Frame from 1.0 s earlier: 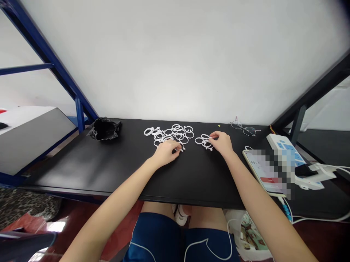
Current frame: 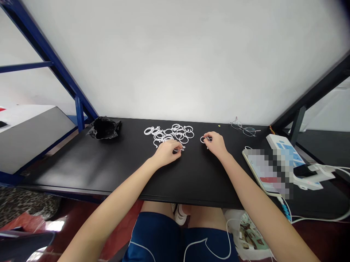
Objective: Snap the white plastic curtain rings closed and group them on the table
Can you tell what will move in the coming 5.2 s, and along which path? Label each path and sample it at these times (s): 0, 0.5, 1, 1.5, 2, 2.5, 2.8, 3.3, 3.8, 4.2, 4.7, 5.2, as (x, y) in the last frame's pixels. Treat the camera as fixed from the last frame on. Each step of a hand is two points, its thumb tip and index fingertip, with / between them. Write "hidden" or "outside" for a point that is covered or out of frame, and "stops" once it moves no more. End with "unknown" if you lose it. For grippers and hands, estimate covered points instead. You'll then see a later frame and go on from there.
white plastic curtain ring: (179, 148) (178, 147) (180, 147) (181, 148) (183, 148) (183, 148) (184, 147) (184, 147) (187, 142) (189, 144) (198, 140) (204, 139)
left hand: (178, 151)/(181, 151) (181, 148)/(184, 147) (185, 149)/(186, 149) (186, 148)/(186, 148) (187, 148)/(188, 148) (187, 148)/(187, 149) (187, 147)/(187, 148) (186, 146)/(186, 147) (182, 140)/(182, 140) (185, 146)/(185, 144) (181, 143)/(180, 142) (177, 147)/(179, 144)
right hand: (206, 139)/(203, 138) (208, 135)/(203, 135) (191, 146)/(185, 146) (179, 154)/(178, 148) (182, 152)/(180, 150) (183, 151)/(186, 155) (183, 151)/(186, 153) (182, 150)/(182, 148) (186, 144)/(187, 145) (184, 146)/(183, 143) (194, 139)/(192, 135) (204, 140)/(202, 140)

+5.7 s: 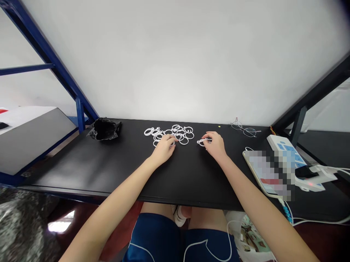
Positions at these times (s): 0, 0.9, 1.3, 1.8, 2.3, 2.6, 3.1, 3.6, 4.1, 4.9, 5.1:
white plastic curtain ring: (171, 140) (163, 138) (161, 136) (159, 134) (172, 146) (171, 146) (170, 144) (173, 146) stops
left hand: (174, 145)/(180, 142) (161, 132)/(163, 131) (162, 140)/(161, 128) (167, 139)/(165, 130) (173, 132)/(182, 143) (173, 137)/(181, 144) (172, 138)/(173, 146) (175, 132)/(173, 140) (183, 143)/(180, 147) (183, 142)/(180, 148) (183, 142)/(182, 144)
right hand: (207, 141)/(202, 139) (212, 143)/(204, 139) (211, 141)/(204, 138) (210, 141)/(203, 138) (206, 138)/(201, 138) (205, 138)/(200, 139) (202, 139)/(198, 141) (180, 153)/(179, 149) (179, 151)/(179, 154) (179, 151)/(180, 154) (182, 148)/(181, 148)

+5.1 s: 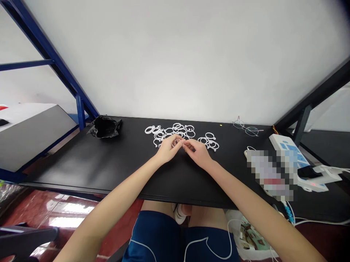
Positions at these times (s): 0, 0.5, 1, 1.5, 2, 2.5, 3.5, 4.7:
white plastic curtain ring: (177, 143) (178, 146) (178, 146) (178, 144) (179, 141) (179, 142) (179, 142) (187, 138)
left hand: (184, 141)/(183, 143) (183, 140)/(181, 147) (185, 142)/(182, 148) (185, 142)/(181, 147) (183, 147)/(184, 137) (184, 148)/(184, 139) (182, 148)/(184, 139) (182, 148)/(182, 136)
right hand: (183, 146)/(182, 147) (183, 148)/(182, 146) (186, 146)/(183, 145) (186, 146)/(184, 146) (187, 144)/(184, 144) (187, 144)/(183, 144) (187, 145)/(184, 147) (194, 139)/(192, 140)

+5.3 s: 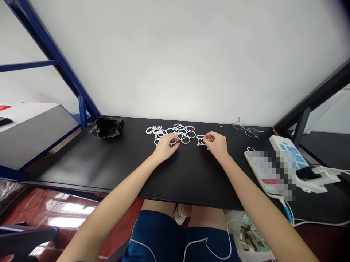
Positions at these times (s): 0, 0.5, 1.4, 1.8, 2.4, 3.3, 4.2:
left hand: (178, 144)/(179, 141) (178, 144)/(180, 143) (174, 144)/(178, 138) (174, 144)/(178, 142) (173, 145)/(178, 143) (172, 135)/(172, 134) (177, 132)/(179, 138)
right hand: (205, 138)/(205, 139) (207, 140)/(206, 139) (208, 137)/(207, 138) (208, 137)/(206, 138) (207, 137)/(206, 138) (206, 137)/(205, 138) (195, 140)/(194, 142)

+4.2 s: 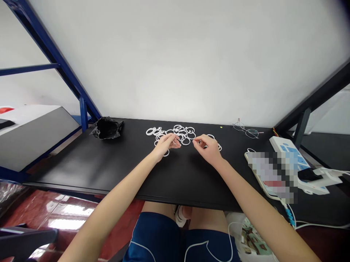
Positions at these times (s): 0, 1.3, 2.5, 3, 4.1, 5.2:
white plastic curtain ring: (176, 141) (183, 142) (182, 143) (182, 142) (181, 140) (181, 139)
left hand: (177, 134)/(179, 139) (182, 138)/(185, 137) (185, 144)/(187, 142) (186, 144)/(187, 142) (185, 146)/(185, 136) (185, 146)/(185, 136)
right hand: (194, 141)/(194, 143) (188, 147)/(188, 152) (188, 147)/(189, 156) (187, 147)/(191, 156) (187, 147)/(185, 145) (187, 146)/(185, 144)

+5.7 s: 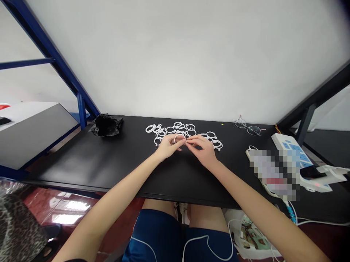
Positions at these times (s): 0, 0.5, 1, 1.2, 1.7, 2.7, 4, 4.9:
left hand: (187, 141)/(186, 139) (187, 144)/(186, 140) (184, 140)/(184, 138) (185, 140)/(184, 137) (185, 142)/(186, 133) stops

